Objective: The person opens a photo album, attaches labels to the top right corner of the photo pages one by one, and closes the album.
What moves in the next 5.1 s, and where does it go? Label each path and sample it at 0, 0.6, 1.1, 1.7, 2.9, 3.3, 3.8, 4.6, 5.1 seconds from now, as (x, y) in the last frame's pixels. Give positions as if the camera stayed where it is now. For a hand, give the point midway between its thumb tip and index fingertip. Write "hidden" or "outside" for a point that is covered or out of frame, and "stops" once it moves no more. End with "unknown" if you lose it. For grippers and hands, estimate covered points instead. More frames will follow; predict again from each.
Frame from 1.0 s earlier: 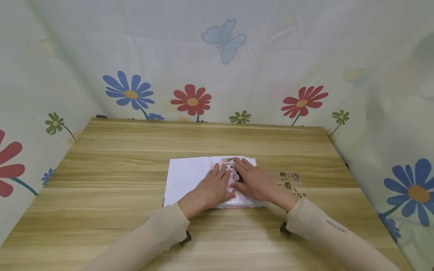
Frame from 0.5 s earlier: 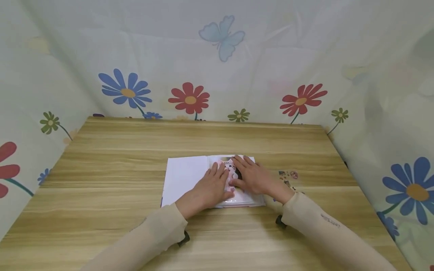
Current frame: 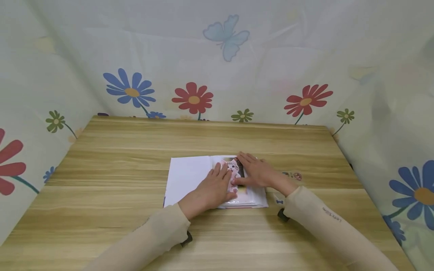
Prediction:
left hand: (230, 180) (230, 180) (230, 181) (231, 181) (236, 188) (236, 188) (237, 180) (207, 168) (184, 169)
right hand: (231, 165) (230, 169) (231, 165) (235, 162) (241, 158) stops

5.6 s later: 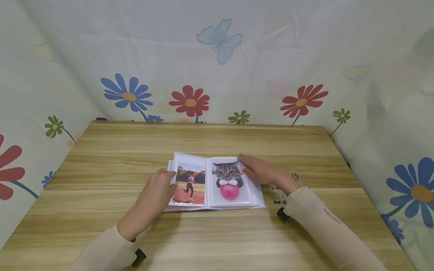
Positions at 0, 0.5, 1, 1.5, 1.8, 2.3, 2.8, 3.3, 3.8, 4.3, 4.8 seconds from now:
left hand: (172, 178) (173, 184) (174, 189) (177, 188) (185, 176) (205, 171) (230, 173) (248, 178) (264, 187) (270, 187) (271, 191)
right hand: (235, 161) (236, 161) (235, 161) (237, 161) (243, 158) (261, 155) (273, 160) (283, 168) (287, 174) stops

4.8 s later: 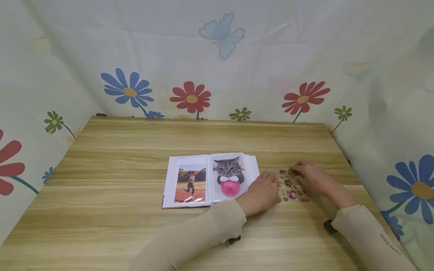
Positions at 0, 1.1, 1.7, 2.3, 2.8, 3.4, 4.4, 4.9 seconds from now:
small round cartoon sticker: hidden (296, 173) (301, 173) (297, 179) (297, 179) (290, 169) (257, 161) (245, 159)
left hand: (272, 188) (272, 189) (273, 189) (272, 189) (270, 185) (255, 174) (210, 173) (194, 176)
right hand: (286, 171) (289, 171) (295, 171) (292, 176) (291, 177) (283, 167) (252, 158) (240, 156)

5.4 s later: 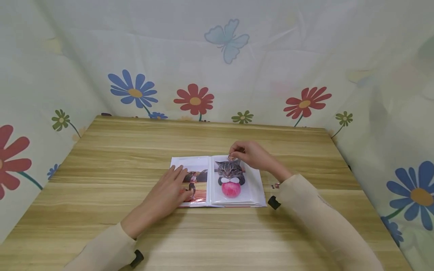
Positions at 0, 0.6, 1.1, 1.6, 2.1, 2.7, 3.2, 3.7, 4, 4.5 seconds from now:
small round cartoon sticker: (231, 157) (212, 157) (206, 160) (204, 162) stops
left hand: (186, 180) (183, 182) (180, 184) (180, 185) stops
right hand: (226, 156) (207, 154) (201, 157) (199, 159) (198, 159) (197, 161) (198, 157) (197, 160) (197, 172) (196, 170)

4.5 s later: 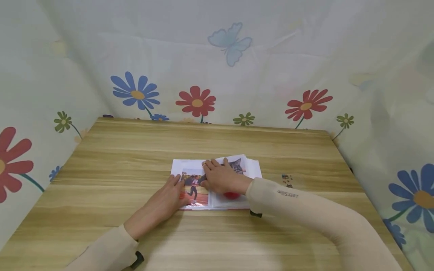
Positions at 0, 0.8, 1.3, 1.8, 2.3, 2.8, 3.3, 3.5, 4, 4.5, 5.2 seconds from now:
right hand: (198, 172) (198, 168) (201, 158) (198, 173) (196, 171) (197, 170) (201, 160) (200, 163) (197, 174) (196, 171) (200, 165)

